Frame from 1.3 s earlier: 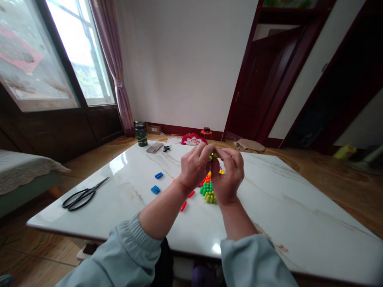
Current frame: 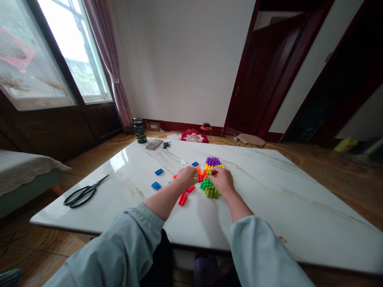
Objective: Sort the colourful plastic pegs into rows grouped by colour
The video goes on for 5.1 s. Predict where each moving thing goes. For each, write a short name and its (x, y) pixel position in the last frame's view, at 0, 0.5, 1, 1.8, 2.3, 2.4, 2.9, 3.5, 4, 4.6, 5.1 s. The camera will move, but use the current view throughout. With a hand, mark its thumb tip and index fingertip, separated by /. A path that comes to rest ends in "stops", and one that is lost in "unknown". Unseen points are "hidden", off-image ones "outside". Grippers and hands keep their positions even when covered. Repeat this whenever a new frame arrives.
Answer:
lime green plastic peg block: (214, 172) (229, 191) (224, 191) (232, 189) (232, 189) (232, 189) (232, 189) (232, 189) (232, 189) (232, 189) hidden
lime green plastic peg block: hidden (198, 173) (202, 174) (196, 161) (203, 171) (203, 171) (204, 168) (212, 169) (231, 192) stops
lime green plastic peg block: hidden hidden hidden (194, 162) (196, 165) (196, 165) (198, 167) (202, 165) (198, 162) (199, 168) (201, 180)
left hand: (196, 179)/(196, 174) (198, 178)/(198, 176) (206, 165)/(205, 172) (194, 154)/(199, 153) (204, 158)/(208, 164) (207, 159)/(209, 164) (199, 157)/(204, 160) (202, 158)/(208, 160) (206, 164)/(206, 163) (203, 160)/(205, 164) (199, 185)/(199, 183)
right hand: (211, 174)/(210, 172) (234, 191)/(230, 188) (222, 188)/(223, 190) (200, 165)/(199, 165) (204, 164)/(205, 165) (202, 166)/(203, 166) (203, 173)/(200, 168) (206, 170)/(207, 169) (235, 193)/(232, 192) (235, 193)/(230, 191) (222, 177)/(221, 179)

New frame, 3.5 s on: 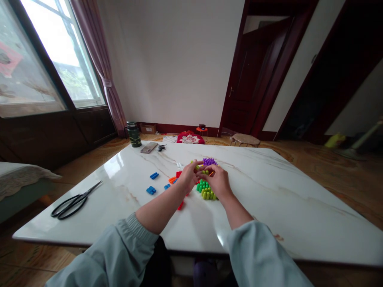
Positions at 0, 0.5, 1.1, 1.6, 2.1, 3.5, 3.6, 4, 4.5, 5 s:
lime green plastic peg block: (206, 171) (226, 193) stops
lime green plastic peg block: (197, 167) (193, 165) (194, 171) (198, 183) (200, 193) hidden hidden hidden hidden hidden
blue plastic peg block: hidden hidden hidden hidden (177, 183) (172, 178) (171, 173) (184, 173) (190, 175) (191, 172)
left hand: (197, 160)/(203, 162) (201, 166)/(201, 165) (198, 163)/(201, 167) (195, 188)/(195, 186) (197, 193)/(200, 183) (175, 182)/(177, 178) (177, 177)/(176, 173) (184, 169)/(183, 167) (190, 172)/(187, 170) (191, 170)/(191, 170)
right hand: (201, 172)/(203, 171) (232, 194)/(229, 193) (231, 195)/(227, 193) (218, 179)/(217, 180) (214, 181)/(213, 182) (182, 195)/(181, 188) (182, 191)/(182, 183) (188, 176)/(189, 169) (190, 179)/(190, 171) (192, 173)/(191, 170)

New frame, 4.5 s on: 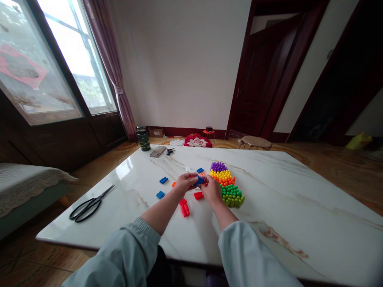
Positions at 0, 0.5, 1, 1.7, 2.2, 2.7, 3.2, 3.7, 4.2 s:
blue plastic peg block: (200, 181) (202, 178) (205, 176) (241, 184) stops
blue plastic peg block: hidden hidden hidden hidden hidden (176, 193) (188, 182) (213, 175) (247, 193)
left hand: (201, 178)/(197, 175) (202, 176)/(201, 175) (206, 181)/(205, 177) (204, 183)/(202, 181) (200, 182)/(199, 180) (172, 194)/(176, 187) (188, 187)/(189, 180) (209, 184)/(210, 177) (204, 181)/(206, 180)
right hand: (200, 185)/(200, 177) (202, 179)/(201, 175) (204, 178)/(201, 178) (242, 185)/(243, 184) (243, 184)/(242, 185) (207, 182)/(204, 184) (198, 186)/(196, 185) (214, 175)/(214, 174) (248, 195)/(249, 194)

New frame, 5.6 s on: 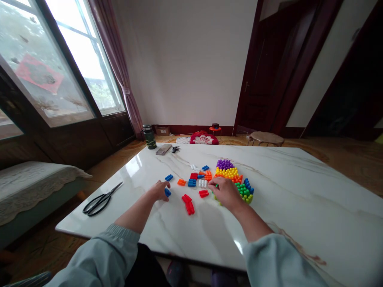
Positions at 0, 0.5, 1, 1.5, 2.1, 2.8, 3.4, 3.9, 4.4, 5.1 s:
blue plastic peg block: (168, 192) (194, 181) (213, 180) (264, 189) (254, 194) stops
blue plastic peg block: (205, 168) (205, 168) (205, 168) (205, 168) (205, 168) (205, 168) (208, 166) (194, 181) (203, 175) (217, 183)
blue plastic peg block: (192, 183) (192, 183) (192, 183) (192, 183) (192, 183) (192, 183) (194, 182) (196, 182) (199, 175) (206, 181)
left hand: (167, 200)/(169, 188) (202, 184)/(195, 182) (218, 182)/(210, 180) (214, 177)/(209, 180) (213, 178)/(208, 180) (174, 176)/(173, 170) (205, 170)/(210, 168) (190, 185)/(195, 181) (204, 178)/(201, 181) (216, 190)/(213, 183)
right hand: (210, 185)/(208, 188) (195, 189)/(194, 178) (212, 184)/(208, 177) (266, 193)/(265, 190) (257, 200)/(255, 196) (209, 184)/(205, 184) (195, 203)/(194, 204) (203, 197)/(201, 198) (202, 190)/(204, 180) (206, 184)/(212, 182)

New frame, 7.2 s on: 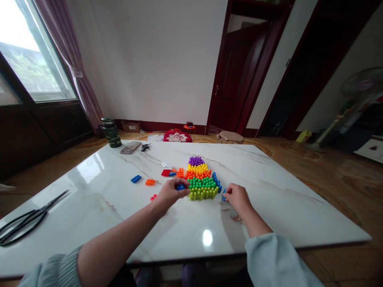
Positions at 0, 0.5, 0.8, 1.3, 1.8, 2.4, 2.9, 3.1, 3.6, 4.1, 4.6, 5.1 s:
blue plastic peg block: (180, 187) (180, 187) (181, 188) (183, 189) (186, 189) (226, 196) (222, 195) stops
blue plastic peg block: (136, 179) (136, 179) (136, 179) (136, 179) (136, 179) (136, 179) (138, 179) (139, 180) (170, 184) (185, 179) (191, 177) (227, 196)
left hand: (194, 192)/(189, 186) (195, 191)/(189, 186) (196, 192)/(190, 187) (181, 170)/(187, 178) (180, 170)/(189, 177) (184, 173)/(190, 182) (154, 174)/(154, 169) (141, 183)/(142, 175) (173, 178)/(175, 179) (180, 187)/(185, 183) (193, 179)/(188, 178) (187, 182)/(185, 180)
right hand: (226, 195)/(225, 195) (222, 199)/(226, 188) (220, 199)/(222, 193) (202, 186)/(204, 185) (184, 191)/(182, 191) (229, 194)/(225, 192) (214, 183)/(213, 180) (179, 190)/(176, 188) (167, 190)/(172, 178) (180, 178)/(186, 179) (189, 176)/(190, 173) (231, 198)/(231, 195)

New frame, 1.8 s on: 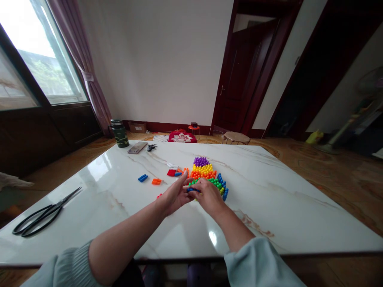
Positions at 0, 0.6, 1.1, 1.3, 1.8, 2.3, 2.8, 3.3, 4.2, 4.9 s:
blue plastic peg block: (192, 190) (232, 197) (228, 197) stops
blue plastic peg block: (143, 178) (143, 178) (145, 179) (145, 179) (176, 184) (192, 180) (198, 177) (233, 198) (231, 201) (231, 201)
left hand: (187, 171)/(195, 178) (191, 173)/(196, 183) (161, 174)/(160, 169) (148, 182)/(149, 175) (179, 179)/(180, 180) (186, 188)/(191, 184) (199, 180)/(194, 179) (194, 183)/(191, 181) (165, 188)/(167, 180) (181, 179)/(184, 173)
right hand: (190, 191)/(188, 192) (235, 196)/(230, 193) (219, 184)/(218, 181) (185, 191)/(182, 188) (173, 190)/(178, 179) (186, 178)/(192, 179) (195, 176)/(196, 174) (237, 200)/(237, 197) (178, 217)/(177, 203) (170, 225)/(171, 214)

